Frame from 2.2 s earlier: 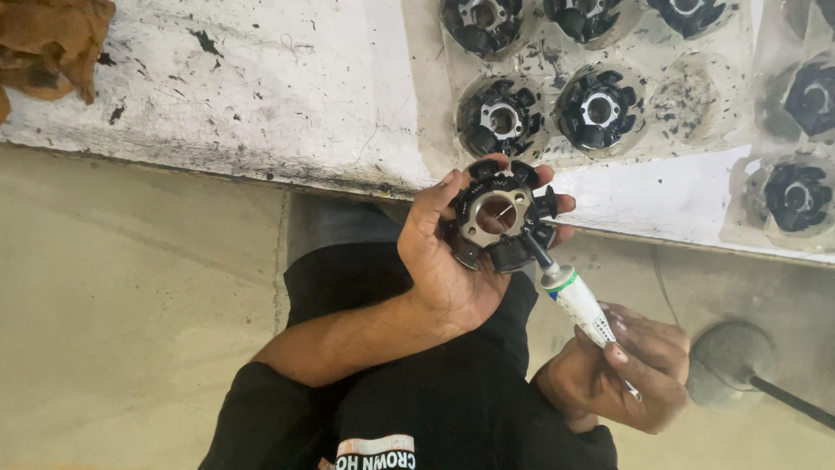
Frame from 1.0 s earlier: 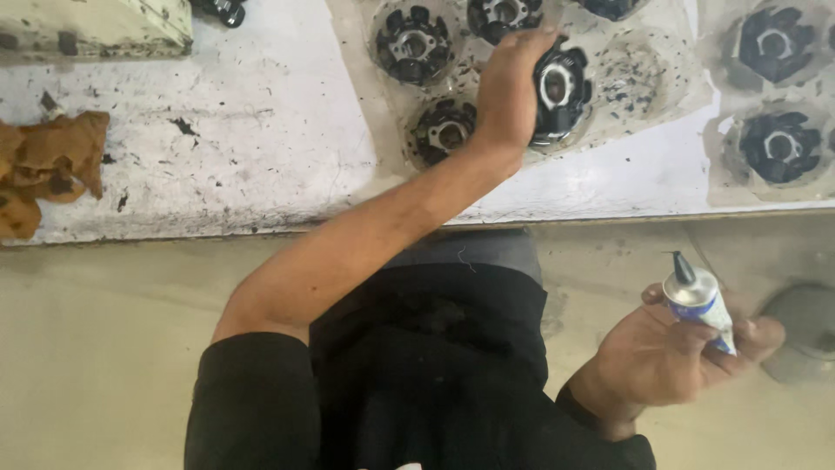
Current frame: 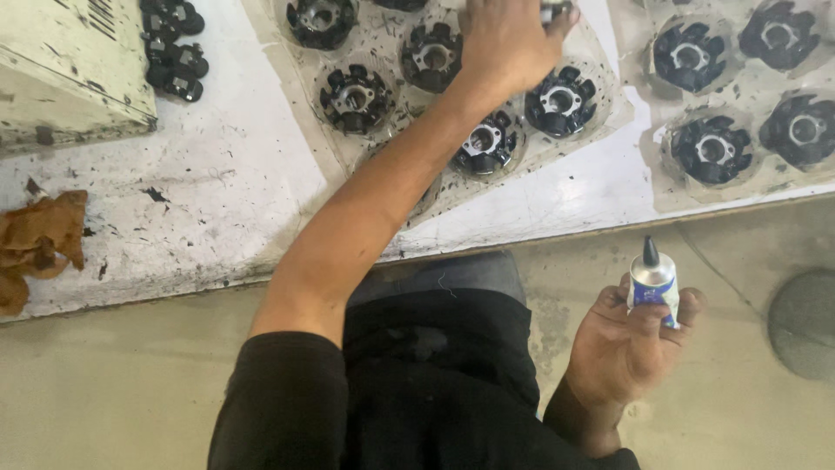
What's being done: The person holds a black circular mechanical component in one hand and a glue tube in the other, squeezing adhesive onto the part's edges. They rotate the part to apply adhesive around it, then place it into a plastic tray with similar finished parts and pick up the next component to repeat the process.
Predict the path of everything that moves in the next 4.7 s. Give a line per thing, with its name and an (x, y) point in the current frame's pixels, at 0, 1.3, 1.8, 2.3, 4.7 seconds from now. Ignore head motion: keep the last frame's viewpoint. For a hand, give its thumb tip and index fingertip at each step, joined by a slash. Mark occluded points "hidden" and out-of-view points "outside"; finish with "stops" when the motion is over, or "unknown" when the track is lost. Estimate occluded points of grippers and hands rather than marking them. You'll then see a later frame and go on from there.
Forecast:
white glue tube with black nozzle: (654, 285) (512, 324) (515, 323) (508, 319) (551, 234)
black circular stator with metal hub: (545, 13) (365, 285) (383, 258) (375, 251) (509, 17)
left hand: (577, 14)/(553, 1) (384, 275)/(426, 244) (384, 255)/(416, 231) (332, 230)/(379, 203) unknown
right hand: (660, 312)/(681, 300) (534, 320)/(554, 354) (525, 324)/(550, 355) (522, 325)/(553, 351) (561, 257)/(585, 240)

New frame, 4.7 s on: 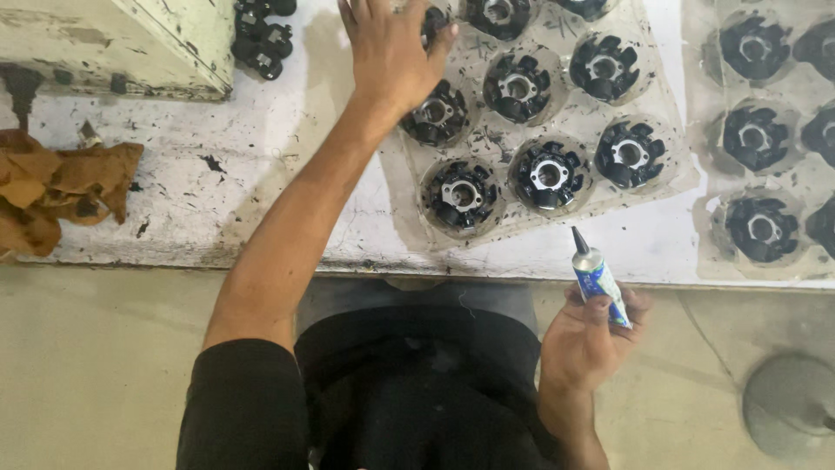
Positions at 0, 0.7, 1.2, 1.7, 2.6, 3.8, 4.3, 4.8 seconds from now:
white glue tube with black nozzle: (598, 281) (510, 321) (507, 335) (509, 337) (517, 330) (541, 222) (521, 232) (524, 228)
black circular stator with metal hub: hidden (399, 258) (405, 282) (415, 267) (414, 261) hidden (423, 31) (423, 31)
right hand: (606, 306)/(629, 293) (529, 326)/(557, 348) (530, 332)/(548, 366) (529, 336)/(549, 371) (531, 331)/(568, 363) (545, 235)/(571, 248) (523, 240)/(549, 253) (529, 239)/(551, 252)

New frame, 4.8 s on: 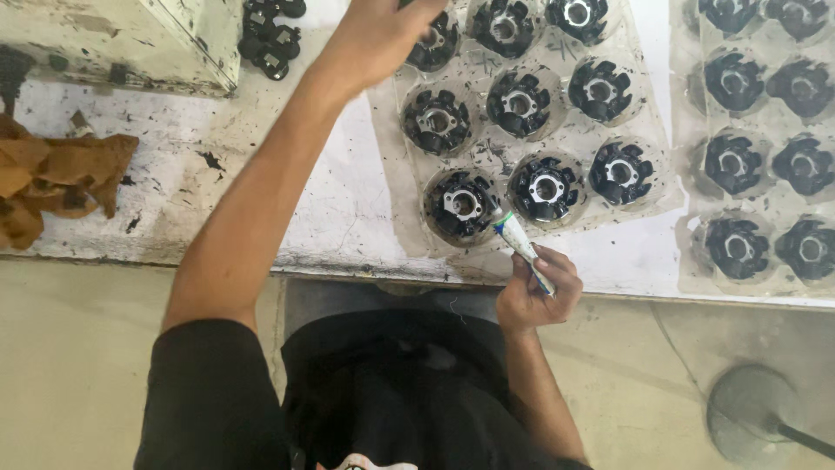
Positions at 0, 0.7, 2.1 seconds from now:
white glue tube with black nozzle: (518, 240) (499, 336) (502, 351)
left hand: outside (382, 281)/(420, 250) (361, 259)/(405, 244)
right hand: (521, 251)/(544, 264) (515, 338)/(539, 362) (511, 349)/(547, 380)

